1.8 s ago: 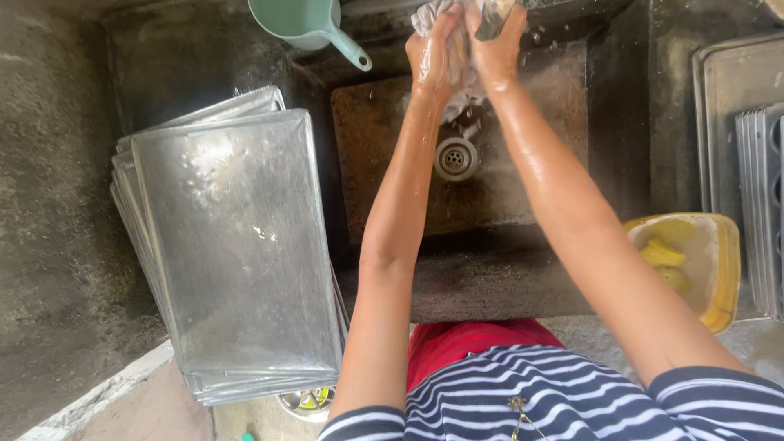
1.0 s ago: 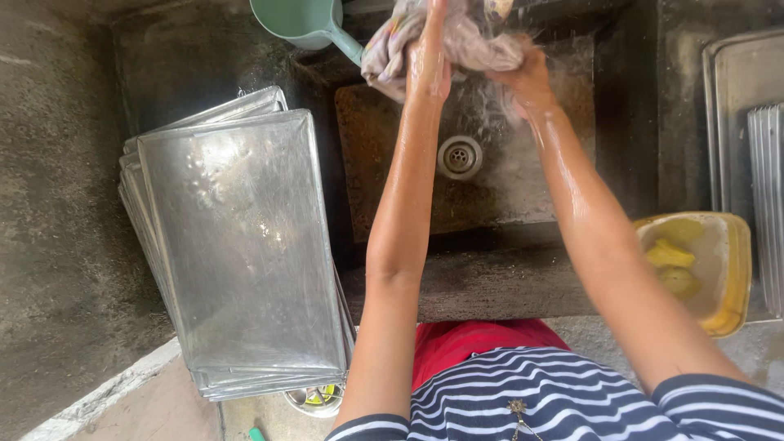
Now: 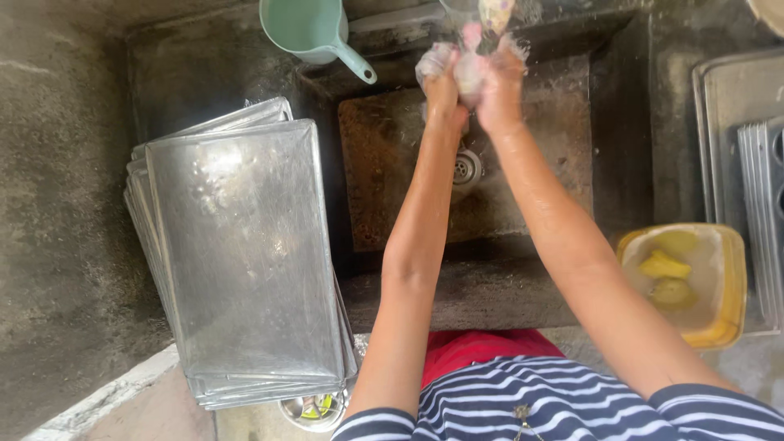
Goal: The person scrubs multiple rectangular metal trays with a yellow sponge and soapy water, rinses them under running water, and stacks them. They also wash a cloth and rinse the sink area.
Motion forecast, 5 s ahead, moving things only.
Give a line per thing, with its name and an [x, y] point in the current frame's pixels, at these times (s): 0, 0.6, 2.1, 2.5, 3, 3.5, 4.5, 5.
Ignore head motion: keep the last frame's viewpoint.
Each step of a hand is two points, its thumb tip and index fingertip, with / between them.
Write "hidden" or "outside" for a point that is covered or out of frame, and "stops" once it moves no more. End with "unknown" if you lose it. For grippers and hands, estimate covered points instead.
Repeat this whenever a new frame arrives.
pale patterned cloth: [466, 70] [461, 65] [462, 82] [465, 77] [434, 93] [447, 95] [463, 66] [502, 84]
left hand: [454, 55]/[457, 46] [454, 93]/[420, 71] [464, 37]/[467, 22] [440, 40]/[449, 43] [420, 56]/[420, 46] [439, 44]/[450, 48] [482, 96]/[454, 44] [446, 52]/[456, 43]
right hand: [481, 51]/[469, 49] [488, 27]/[464, 30] [459, 63]/[450, 35] [433, 69]/[437, 71] [444, 109]/[444, 78] [436, 31]/[480, 20] outside/[466, 7] [564, 95]/[592, 63]

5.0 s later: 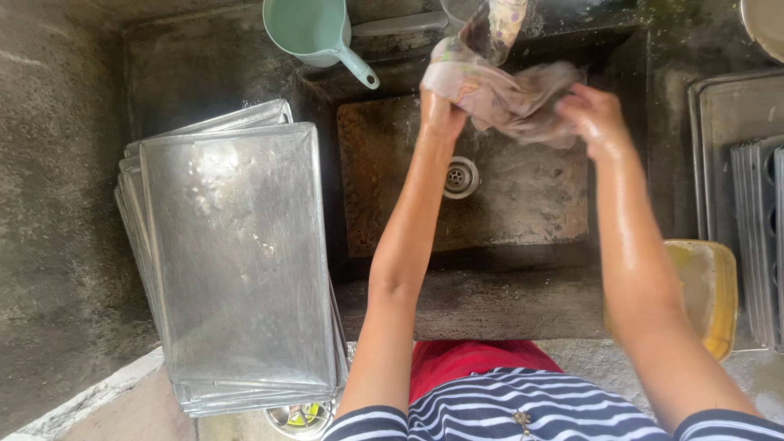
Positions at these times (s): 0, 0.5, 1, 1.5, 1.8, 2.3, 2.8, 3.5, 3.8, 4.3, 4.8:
pale patterned cloth: [500, 96] [460, 85] [491, 98] [504, 104] [496, 89] [491, 113] [396, 179] [439, 189] [444, 193] [433, 201] [419, 216]
mint green plastic water dipper: [307, 26] [307, 26] [307, 26] [307, 26] [307, 26] [307, 26] [308, 66] [255, 247] [413, 214] [413, 161] [338, 274]
left hand: [448, 64]/[457, 56] [411, 117]/[402, 99] [451, 76]/[458, 69] [501, 66]/[491, 66] [504, 48]/[479, 48] [493, 80]/[483, 77] [377, 158]/[374, 179] [427, 158]/[419, 178] [424, 163]/[420, 183] [410, 174]/[406, 193] [397, 190]/[395, 209]
right hand: [559, 108]/[585, 79] [469, 83]/[459, 35] [549, 73]/[514, 49] [514, 67]/[490, 66] [507, 47]/[470, 67] [480, 55]/[462, 71] [332, 31]/[341, 53] [518, 107]/[512, 114] [554, 149]/[547, 149] [492, 120]/[495, 121] [508, 134]/[500, 134]

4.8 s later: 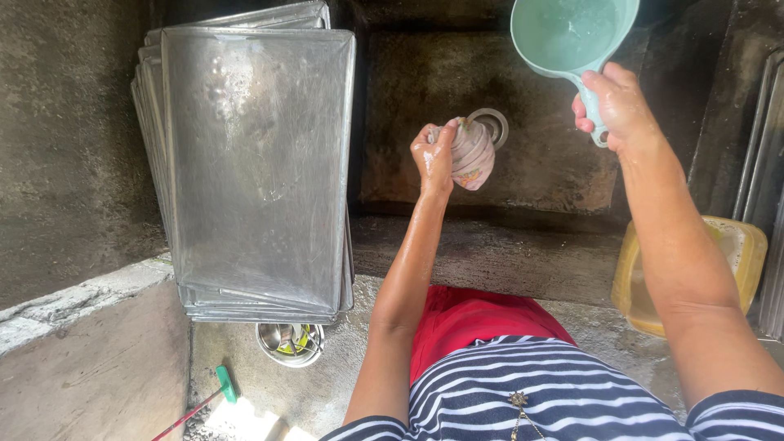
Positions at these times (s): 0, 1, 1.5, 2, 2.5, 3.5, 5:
pale patterned cloth: [469, 153] [397, 187] [414, 189] [455, 206] [499, 310] [349, 272] [420, 122]
mint green plastic water dipper: [573, 27] [458, 185] [579, 283] [575, 349] outside [391, 356] hidden
left hand: [451, 121]/[445, 142] [379, 159]/[372, 182] [389, 157]/[383, 182] [438, 168]/[422, 191] [509, 274]/[484, 280] [317, 246]/[306, 261] [362, 92]/[361, 117]
right hand: [587, 74]/[575, 76] [490, 157]/[498, 162] [611, 129]/[600, 152] [589, 169]/[570, 183] [563, 415]/[563, 407] [425, 283]/[413, 287] unknown

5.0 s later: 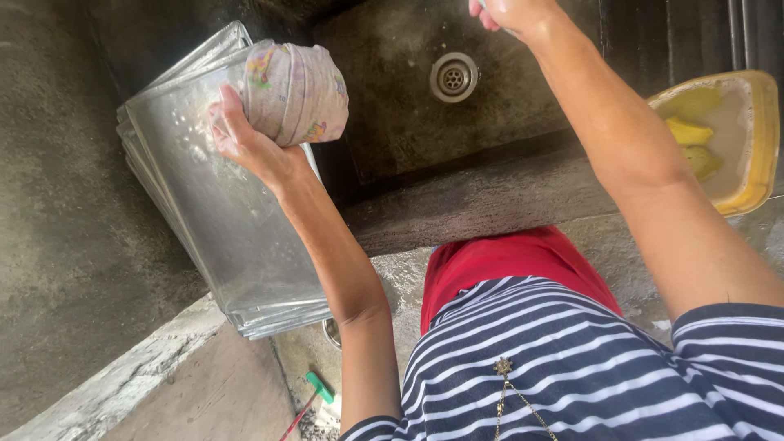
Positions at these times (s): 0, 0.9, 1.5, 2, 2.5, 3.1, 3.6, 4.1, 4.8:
pale patterned cloth: [293, 93] [338, 109] [358, 112] [400, 113] [347, 271] [371, 319] [421, 340] [487, 368] [385, 212]
mint green plastic water dipper: hidden outside outside outside [431, 224] [448, 336] [447, 322] [530, 420] [466, 195]
left hand: [224, 96]/[239, 117] [282, 93]/[290, 118] [306, 91]/[311, 114] [347, 76]/[354, 77] [324, 245]/[326, 239] [367, 292]/[362, 298] [418, 315]/[415, 319] [492, 342]/[485, 344] [358, 185]/[354, 197]

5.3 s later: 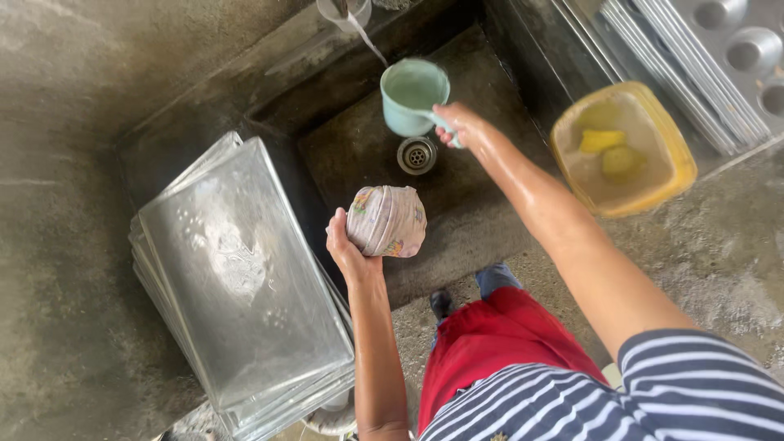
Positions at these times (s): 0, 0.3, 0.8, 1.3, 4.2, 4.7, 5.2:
pale patterned cloth: [386, 222] [398, 185] [425, 162] [361, 192] [331, 185] stops
mint green plastic water dipper: [414, 96] [473, 46] [500, 135] [501, 113] hidden hidden hidden
left hand: [336, 211]/[343, 215] [350, 172]/[356, 183] [381, 145]/[380, 161] [313, 189]/[320, 199] [281, 197]/[290, 187] stops
right hand: [436, 106]/[434, 119] [485, 71]/[478, 84] [509, 173]/[497, 183] [500, 158]/[500, 158] unknown

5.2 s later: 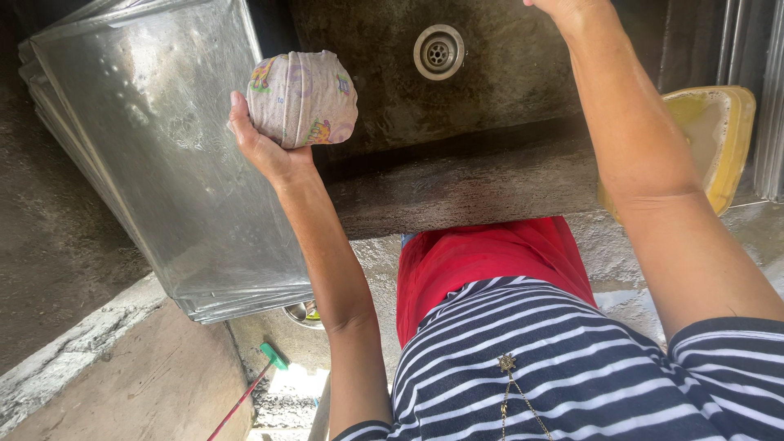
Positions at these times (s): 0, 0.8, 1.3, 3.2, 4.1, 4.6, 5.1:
pale patterned cloth: [301, 99] [304, 108] [309, 104] [308, 99] [310, 98] [316, 101] [317, 100]
mint green plastic water dipper: hidden outside [565, 9] hidden hidden hidden hidden
left hand: [233, 102]/[246, 87] [235, 104]/[248, 91] [241, 97]/[252, 85] [237, 104]/[246, 83] [237, 104]/[255, 80] [246, 107]/[257, 88] [248, 108]/[260, 84]
right hand: outside/[534, 10] outside [593, 58]/[554, 60] [404, 52]/[408, 54] unknown

